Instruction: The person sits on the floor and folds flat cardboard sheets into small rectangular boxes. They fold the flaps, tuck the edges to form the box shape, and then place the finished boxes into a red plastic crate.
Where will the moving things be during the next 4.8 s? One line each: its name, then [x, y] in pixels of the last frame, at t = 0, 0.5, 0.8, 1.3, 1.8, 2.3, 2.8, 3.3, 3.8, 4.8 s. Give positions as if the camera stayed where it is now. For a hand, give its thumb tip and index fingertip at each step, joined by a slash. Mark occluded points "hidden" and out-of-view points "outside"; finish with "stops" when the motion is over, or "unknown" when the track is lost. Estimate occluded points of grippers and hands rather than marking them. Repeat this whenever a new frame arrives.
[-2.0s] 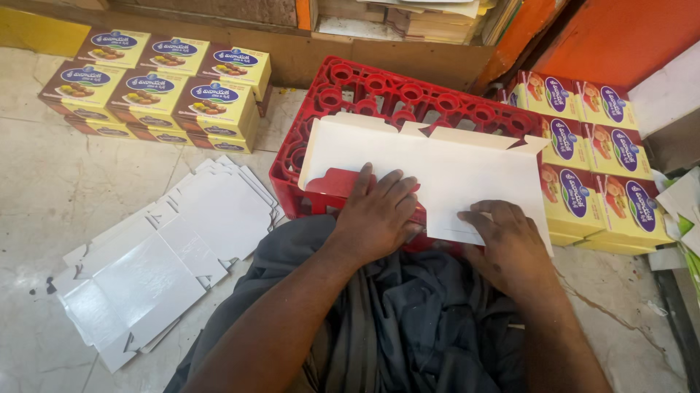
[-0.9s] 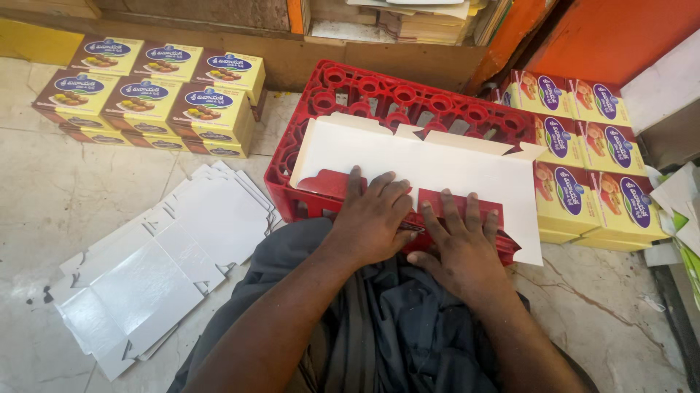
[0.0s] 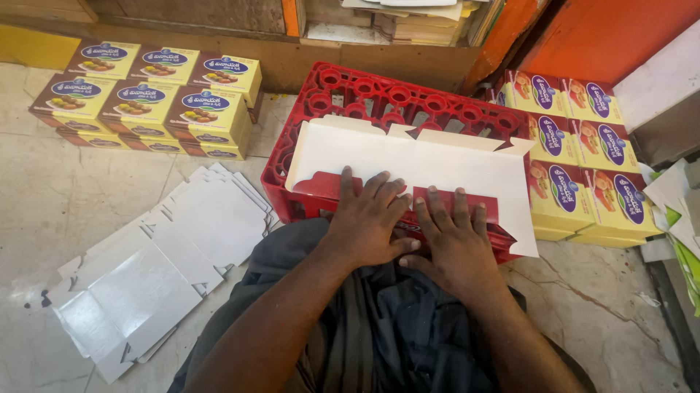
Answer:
yellow and maroon cardboard box with white inside: [413, 175] [410, 173] [388, 173] [386, 174] [383, 170] [390, 164] [389, 168] [382, 158] [419, 185] [460, 222]
left hand: [413, 247]/[406, 197] [412, 239]/[403, 196] [434, 253]/[435, 209] [427, 245]/[426, 215] [422, 239]/[424, 212] [418, 235]/[414, 214] [291, 139]/[267, 123] [307, 139]/[260, 118] [384, 215]/[369, 158] [447, 301]/[434, 215]
right hand: [402, 262]/[421, 199] [445, 248]/[460, 197] [431, 259]/[447, 200] [486, 236]/[490, 234] [479, 239]/[480, 219] [458, 247]/[478, 237] [444, 254]/[445, 225] [437, 244]/[430, 224] [418, 204]/[436, 164] [523, 197]/[523, 217]

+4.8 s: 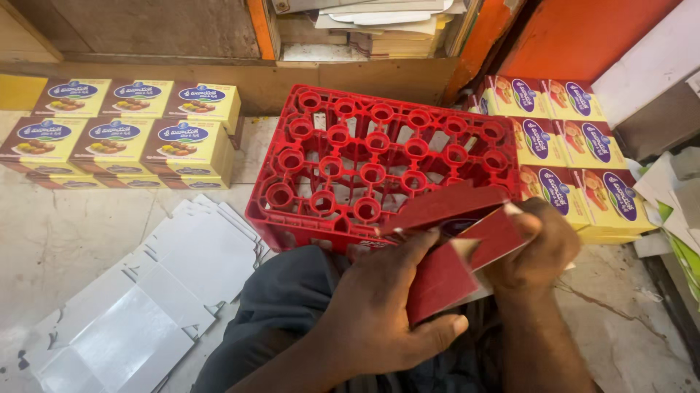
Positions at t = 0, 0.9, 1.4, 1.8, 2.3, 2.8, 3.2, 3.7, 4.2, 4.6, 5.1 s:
yellow and maroon cardboard box with white inside: [454, 240] [451, 232] [493, 202] [420, 218] [347, 206] [408, 161] [396, 154] [401, 140] [409, 149] [414, 168] [410, 202]
left hand: [449, 328]/[426, 237] [409, 263]/[400, 223] [393, 236]/[399, 227] [389, 235]/[395, 244] [401, 243]/[393, 235] [365, 140]/[321, 92] [355, 150]/[335, 128] [442, 196]/[440, 167] [448, 207]/[442, 189] [426, 225]/[424, 216] [447, 288]/[430, 262]
right hand: [516, 210]/[517, 227] [522, 214]/[525, 224] [603, 180]/[563, 174] [496, 198]/[481, 186] [422, 261]/[409, 257] [453, 230]/[464, 192] [511, 248]/[480, 212] [509, 204]/[511, 204] [506, 201]/[515, 203] [472, 217]/[478, 215] [480, 185]/[506, 154]

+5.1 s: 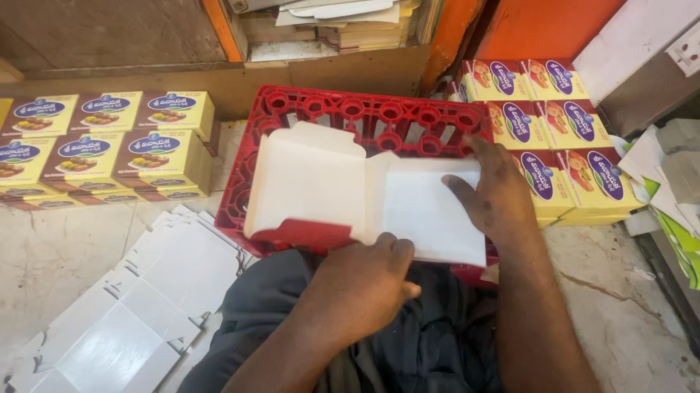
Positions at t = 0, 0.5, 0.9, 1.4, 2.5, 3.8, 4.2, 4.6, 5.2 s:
yellow and maroon cardboard box with white inside: [377, 202] [347, 230] [354, 243] [358, 254] [478, 151] [622, 188] [584, 167] [510, 122] [511, 163]
left hand: [416, 289]/[398, 264] [341, 185]/[334, 178] [337, 174]/[333, 167] [364, 209]/[369, 199] [421, 255]/[435, 211] [529, 245]/[554, 216] [451, 215]/[468, 193] [398, 193]/[395, 165] [420, 227]/[426, 200]
right hand: [450, 178]/[473, 145] [420, 192]/[417, 188] [431, 195]/[424, 194] [440, 198]/[434, 200] [453, 226]/[450, 190] [574, 231]/[594, 204] [519, 216]/[579, 196] [475, 190]/[537, 169] [465, 226]/[479, 216]

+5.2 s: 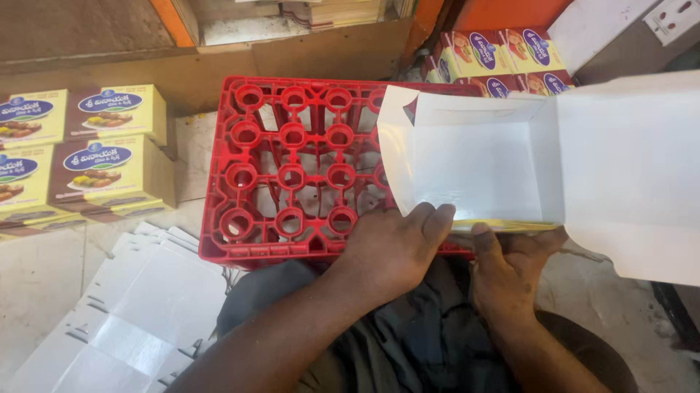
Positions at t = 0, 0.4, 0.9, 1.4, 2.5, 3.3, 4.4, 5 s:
yellow and maroon cardboard box with white inside: [525, 164] [512, 161] [458, 187] [448, 173] [396, 146] [384, 170] [453, 180] [465, 176]
left hand: [433, 239]/[438, 211] [418, 236]/[395, 195] [385, 219]/[372, 171] [416, 233]/[358, 164] [415, 220]/[353, 174] [367, 179]/[323, 148] [434, 238]/[388, 171] [440, 249]/[412, 192]
right hand: [473, 229]/[489, 218] [485, 226]/[515, 182] [498, 226]/[497, 154] [507, 207]/[492, 180] [455, 234]/[471, 230] [448, 245]/[462, 239] [462, 231]/[503, 180] [465, 228]/[518, 192]

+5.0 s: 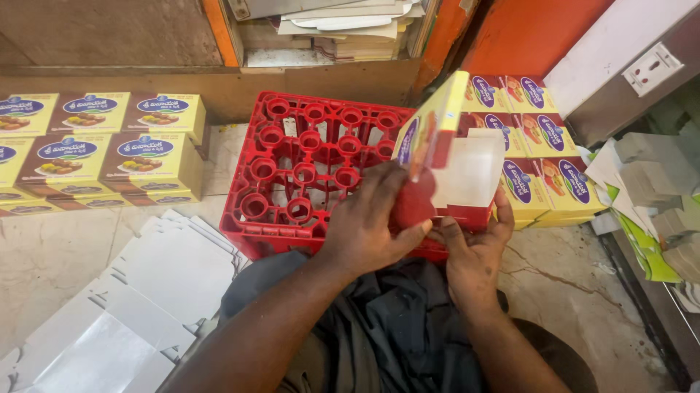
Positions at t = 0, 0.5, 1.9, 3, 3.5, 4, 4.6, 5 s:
yellow and maroon cardboard box with white inside: [448, 169] [446, 169] [419, 185] [416, 176] [413, 178] [408, 178] [408, 179] [398, 185]
left hand: [423, 225]/[402, 171] [408, 216]/[422, 181] [404, 225]/[400, 193] [380, 198]/[376, 190] [386, 208]/[372, 201] [415, 229]/[422, 205] [422, 216]/[416, 206] [442, 212]/[416, 150]
right hand: [448, 219]/[495, 192] [452, 220]/[496, 186] [464, 214]/[484, 176] [449, 212]/[451, 200] [450, 217]/[455, 194] [478, 197]/[470, 175] [433, 208]/[439, 183] [415, 225]/[451, 184]

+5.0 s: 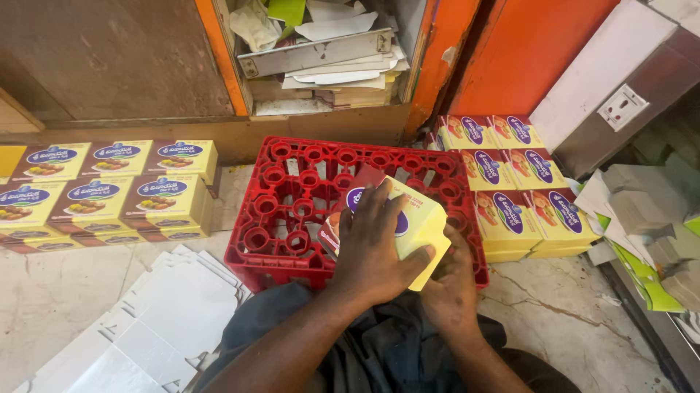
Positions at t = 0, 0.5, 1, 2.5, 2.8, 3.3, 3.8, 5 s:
yellow and maroon cardboard box with white inside: [388, 227] [385, 230] [390, 229] [418, 228] [568, 278] [581, 306] [580, 281] [508, 288]
left hand: [428, 251]/[401, 196] [406, 249]/[402, 202] [397, 228]/[390, 206] [374, 249]/[377, 222] [375, 249]/[373, 220] [384, 274]/[381, 240] [391, 275]/[389, 239] [222, 339]/[209, 325]
right hand: [407, 265]/[439, 225] [410, 271]/[446, 227] [421, 265]/[444, 232] [432, 265]/[449, 232] [572, 312]/[600, 298] [559, 332]/[581, 330] [549, 302]/[577, 298] [360, 284]/[363, 249]

